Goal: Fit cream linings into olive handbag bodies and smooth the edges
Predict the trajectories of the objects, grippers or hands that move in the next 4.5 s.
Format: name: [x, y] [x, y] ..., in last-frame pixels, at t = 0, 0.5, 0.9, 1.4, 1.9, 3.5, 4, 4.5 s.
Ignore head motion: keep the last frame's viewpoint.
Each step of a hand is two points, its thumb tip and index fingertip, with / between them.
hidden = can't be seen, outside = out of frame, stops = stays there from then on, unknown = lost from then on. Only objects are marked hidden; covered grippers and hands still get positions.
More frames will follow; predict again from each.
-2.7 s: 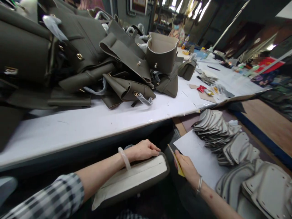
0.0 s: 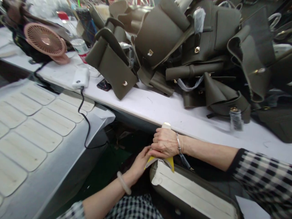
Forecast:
yellow and white scraper tool: [163, 152] [165, 153] [166, 154] [172, 170] [177, 156] [147, 210] [150, 205] [151, 208]
olive handbag body with cream lining: [194, 195] [196, 196] [197, 197] [196, 207] [195, 206] hidden [188, 193] [192, 195]
left hand: [152, 149]/[155, 148] [159, 166]/[156, 169] [159, 165]/[157, 171] [159, 164]/[159, 175] [160, 164]/[165, 157] unknown
right hand: [147, 155]/[158, 149] [148, 154]/[159, 149] [150, 155]/[161, 151] [155, 156]/[165, 160] [173, 148]/[177, 155] [153, 188]/[143, 187] [159, 183]/[146, 184] [160, 183]/[144, 186]

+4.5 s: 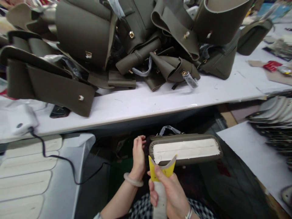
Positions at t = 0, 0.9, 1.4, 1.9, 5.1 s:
yellow and white scraper tool: [161, 186] [169, 175] [199, 179] [209, 93] [210, 91]
right hand: [157, 163]/[149, 174] [160, 158]/[154, 174] [189, 161]/[180, 165] [204, 97]/[208, 99] outside

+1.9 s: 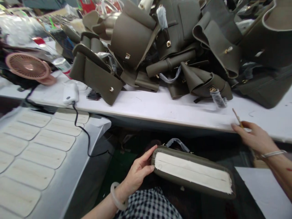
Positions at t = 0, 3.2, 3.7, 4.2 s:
olive base panel with metal feet: hidden outside hidden [194, 193]
right hand: [230, 121]/[236, 125] outside unknown

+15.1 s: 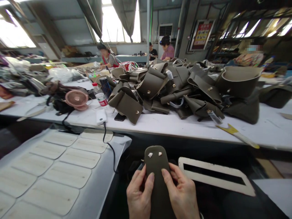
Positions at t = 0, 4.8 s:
left hand: [152, 175]/[150, 164] [172, 158]/[174, 158]
right hand: [163, 170]/[162, 165] outside/[285, 206]

